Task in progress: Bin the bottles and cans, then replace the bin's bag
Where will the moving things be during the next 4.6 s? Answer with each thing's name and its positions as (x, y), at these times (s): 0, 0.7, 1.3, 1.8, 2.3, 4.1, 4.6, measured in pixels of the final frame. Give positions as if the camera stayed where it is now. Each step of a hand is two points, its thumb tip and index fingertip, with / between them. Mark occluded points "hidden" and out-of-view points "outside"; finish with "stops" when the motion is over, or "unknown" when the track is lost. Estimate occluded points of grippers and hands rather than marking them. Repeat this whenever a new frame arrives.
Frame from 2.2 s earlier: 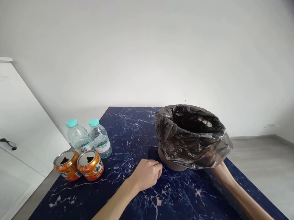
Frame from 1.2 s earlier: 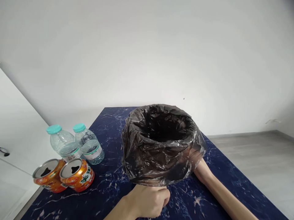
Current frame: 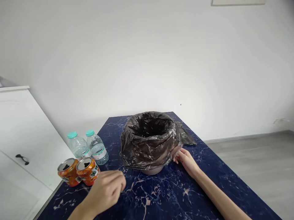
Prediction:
clear bottle with teal cap: (97, 149) (97, 149) (118, 97) (150, 116) (152, 126) (150, 130) (150, 130)
clear bottle with teal cap: (79, 147) (79, 147) (79, 147) (79, 147) (79, 147) (81, 148) (92, 118)
left hand: (119, 177)/(120, 191) (98, 133)/(95, 129) (116, 86)/(101, 66) (160, 97)/(156, 88) (163, 107)/(158, 102) (78, 133)/(74, 133) (83, 110)/(79, 106)
right hand: (173, 150)/(173, 154) (176, 149)/(174, 151) (183, 139)/(175, 146) (169, 111)/(163, 114) (161, 117)/(159, 114) (165, 122)/(160, 119) (165, 121)/(161, 119)

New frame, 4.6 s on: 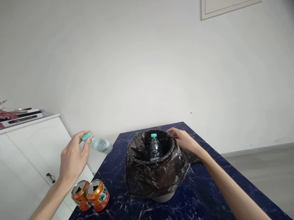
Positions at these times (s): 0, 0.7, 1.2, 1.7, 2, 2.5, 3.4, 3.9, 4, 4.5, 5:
clear bottle with teal cap: (99, 144) (148, 135) (158, 140) (155, 141) (153, 144) (154, 146) (163, 150) (163, 153) (162, 155) (155, 149) hidden
left hand: (92, 138)/(90, 133) (140, 111)/(136, 100) (165, 120)/(166, 112) (163, 122)/(164, 112) (162, 130)/(163, 120) (155, 129)/(152, 127) (171, 148)/(168, 145) (160, 155)/(172, 152) (159, 157)/(172, 155) (158, 152)/(162, 149) (125, 136)/(124, 136)

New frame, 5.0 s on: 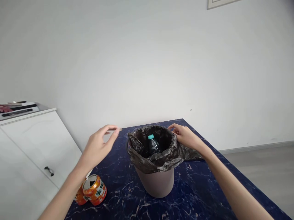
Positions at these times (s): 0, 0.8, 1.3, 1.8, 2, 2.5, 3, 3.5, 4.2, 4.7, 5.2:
orange soda can: (95, 190) (96, 191) (107, 129) (151, 135) (151, 138) (148, 143) (150, 148) (148, 150) stops
left hand: (122, 132)/(121, 132) (93, 191)/(98, 175) (105, 138)/(89, 119) (153, 138)/(155, 116) (152, 140)/(155, 118) (151, 146)/(154, 127) (146, 155)/(153, 136) (143, 142)/(142, 139) (132, 141)/(139, 141) (135, 142)/(135, 141) (132, 141)/(131, 145)
right hand: (170, 131)/(168, 132) (167, 127)/(166, 125) (163, 131)/(162, 126) (165, 132)/(161, 126) (166, 132)/(161, 127) (165, 132)/(161, 127) (165, 131)/(161, 127) (165, 131)/(161, 127) (165, 133)/(160, 128) stops

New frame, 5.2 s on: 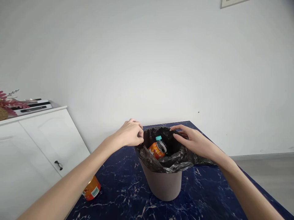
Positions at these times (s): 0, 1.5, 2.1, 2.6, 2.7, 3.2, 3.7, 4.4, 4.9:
black bin liner bag: (164, 161) (164, 160) (158, 157) stops
orange soda can: (91, 188) (91, 188) (91, 188) (91, 188) (91, 188) (88, 174) (171, 128) (175, 135) (170, 130)
left hand: (141, 140)/(140, 144) (144, 139)/(144, 145) (119, 150)/(129, 153) (88, 162)/(88, 157) (93, 165)/(87, 160) (93, 169)/(86, 161) (173, 130)/(163, 111) (182, 129)/(169, 122) (168, 140)/(173, 124)
right hand: (175, 134)/(170, 131) (175, 134)/(171, 132) (175, 134)/(171, 133) (173, 138)/(170, 134) (173, 142)/(168, 134) (177, 162)/(167, 136) (178, 163)/(167, 131) (180, 159)/(176, 120) (180, 159)/(178, 118)

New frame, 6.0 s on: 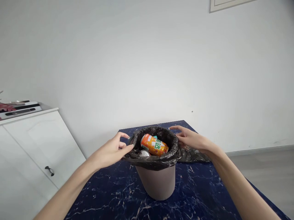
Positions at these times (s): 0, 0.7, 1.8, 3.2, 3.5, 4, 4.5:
black bin liner bag: (153, 158) (153, 157) (151, 153) (165, 146) (162, 142) (159, 141) (160, 143)
left hand: (136, 145)/(130, 141) (129, 134)/(128, 138) (131, 128)/(130, 125) (140, 141)/(123, 154) (132, 138)/(125, 149) (121, 127)/(123, 133) (119, 141)/(112, 143)
right hand: (171, 139)/(168, 130) (169, 128)/(170, 136) (171, 128)/(176, 134) (220, 120)/(225, 131) (222, 115)/(231, 128) (228, 109)/(240, 122) (221, 110)/(233, 123)

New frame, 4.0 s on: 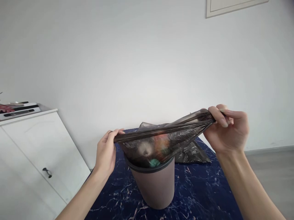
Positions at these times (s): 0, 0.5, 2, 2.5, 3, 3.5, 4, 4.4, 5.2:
black bin liner bag: (157, 142) (156, 144) (151, 142) (149, 146) (148, 150) (155, 152) (137, 157) (135, 161) (135, 154)
left hand: (120, 129)/(121, 134) (117, 142)/(111, 144) (120, 126)/(119, 123) (116, 129)/(111, 131) (121, 128)/(119, 129) (154, 153)/(155, 156) (133, 125)/(135, 130) (133, 116)/(126, 130) (125, 150)/(125, 147)
right hand: (219, 111)/(231, 124) (213, 113)/(224, 124) (183, 117)/(175, 118) (183, 116)/(194, 122) (188, 115)/(192, 119) (173, 117)/(168, 120) (144, 145)/(142, 156) (121, 148)/(124, 160) (128, 129)/(130, 138)

